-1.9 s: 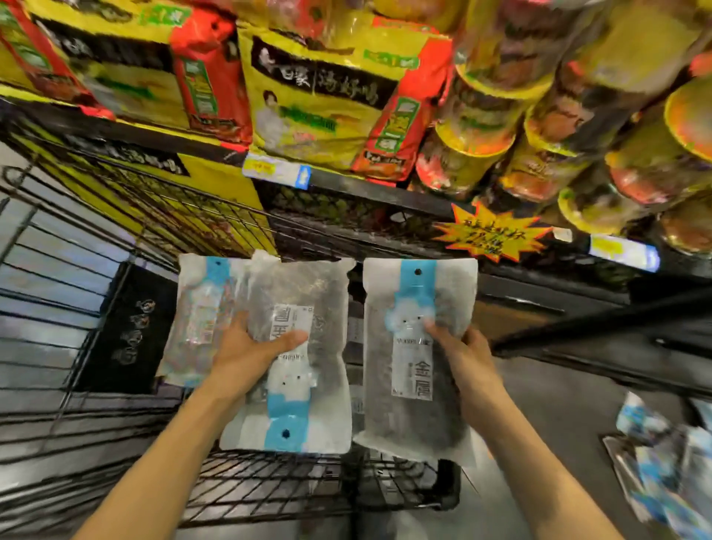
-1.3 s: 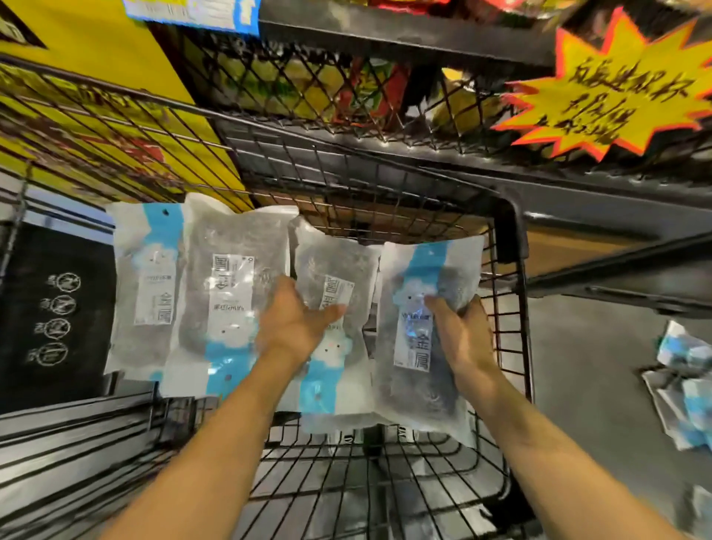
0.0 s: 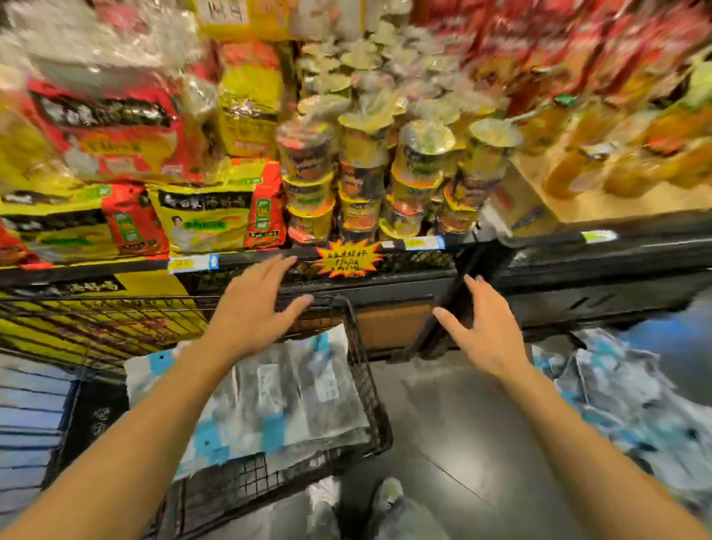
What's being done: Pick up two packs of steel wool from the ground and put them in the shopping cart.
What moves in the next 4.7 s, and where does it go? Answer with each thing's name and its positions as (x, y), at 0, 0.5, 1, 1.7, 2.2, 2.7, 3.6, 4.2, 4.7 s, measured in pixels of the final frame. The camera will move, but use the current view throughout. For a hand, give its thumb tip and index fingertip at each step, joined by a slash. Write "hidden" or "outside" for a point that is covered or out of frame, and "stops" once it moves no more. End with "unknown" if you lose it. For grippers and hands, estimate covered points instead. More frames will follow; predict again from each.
steel wool pack with blue stripe: hidden (636, 495) (636, 495) (636, 495) (636, 495) (636, 495) (636, 495) (652, 505) outside
left hand: (311, 297)/(291, 263) outside/(690, 257) outside outside outside outside (691, 462)/(692, 437) (696, 470)/(685, 460) (695, 483)/(687, 473)
right hand: (432, 306)/(467, 276) outside outside outside outside outside (659, 485)/(655, 515) (669, 507)/(679, 515) outside

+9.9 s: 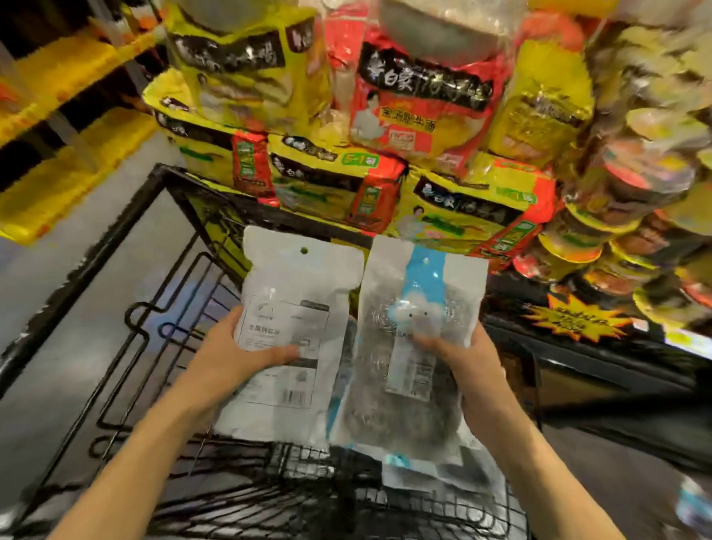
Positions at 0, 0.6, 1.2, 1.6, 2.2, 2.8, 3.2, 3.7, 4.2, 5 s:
steel wool pack with white printed back: (288, 337) (294, 350) (299, 356) (298, 354) (281, 418) hidden hidden hidden hidden hidden
steel wool pack with blue stripe: (412, 347) (371, 369) (355, 368) (353, 366) (352, 430) hidden hidden hidden hidden hidden
left hand: (301, 356)/(283, 312) (303, 358)/(286, 339) (305, 363)/(285, 344) (307, 352)/(283, 310) (427, 341)/(423, 247) unknown
right hand: (415, 341)/(429, 304) (373, 367)/(388, 355) (355, 360)/(382, 354) (364, 362)/(403, 348) (521, 391)/(584, 328) unknown

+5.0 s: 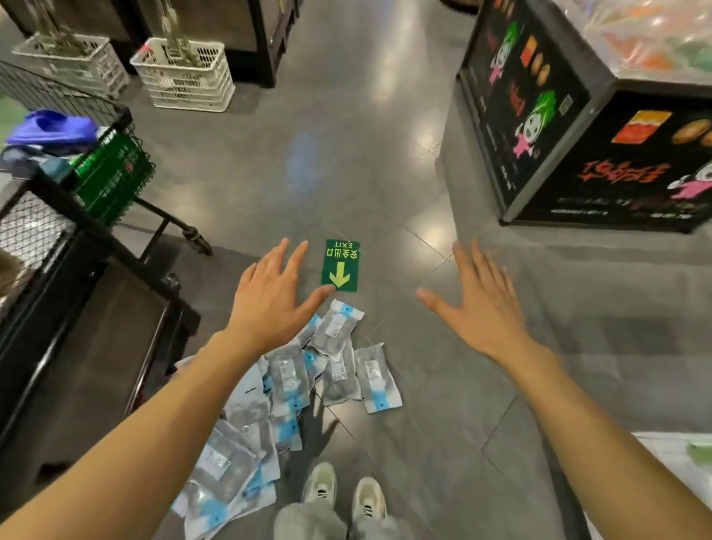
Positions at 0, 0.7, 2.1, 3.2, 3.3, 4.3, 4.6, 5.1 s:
steel wool pack with blue stripe: (338, 374) (338, 374) (342, 375) (357, 351) (363, 333) hidden hidden hidden
steel wool pack with blue stripe: (376, 377) (376, 377) (373, 390) (426, 378) (450, 368) hidden hidden hidden
left hand: (332, 282)/(301, 239) (337, 366)/(324, 345) (345, 373)/(318, 368) (360, 367)/(355, 347) (368, 355)/(360, 330) unknown
right hand: (422, 289)/(458, 239) (372, 368)/(391, 343) (365, 383)/(370, 382) (421, 366)/(423, 357) (441, 355)/(444, 344) unknown

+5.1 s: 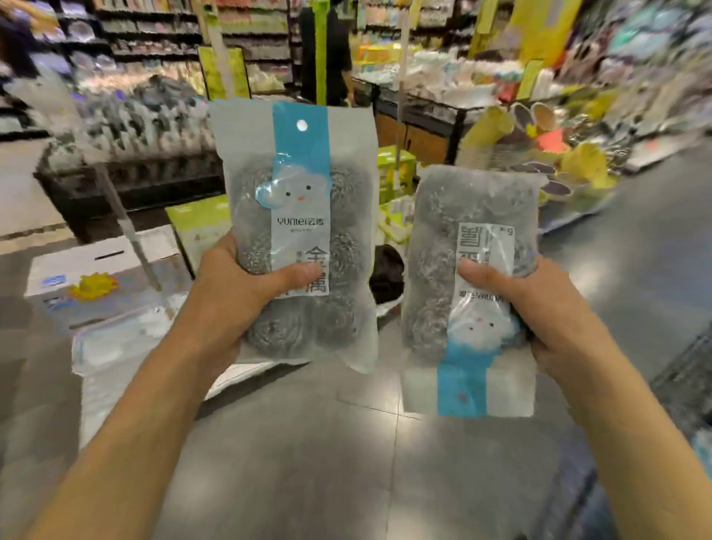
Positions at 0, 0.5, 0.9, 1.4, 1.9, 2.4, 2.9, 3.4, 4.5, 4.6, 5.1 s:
steel wool pack with blue stripe: (300, 234) (580, 226) (699, 222) outside outside outside outside outside outside outside hidden
steel wool pack with blue stripe: (472, 292) (711, 331) outside outside outside outside outside outside outside outside hidden
left hand: (317, 278)/(300, 236) (589, 245)/(572, 224) (695, 238)/(687, 226) outside outside outside outside outside outside outside outside
right hand: (459, 272)/(461, 250) (711, 299)/outside outside outside outside outside outside outside outside outside outside

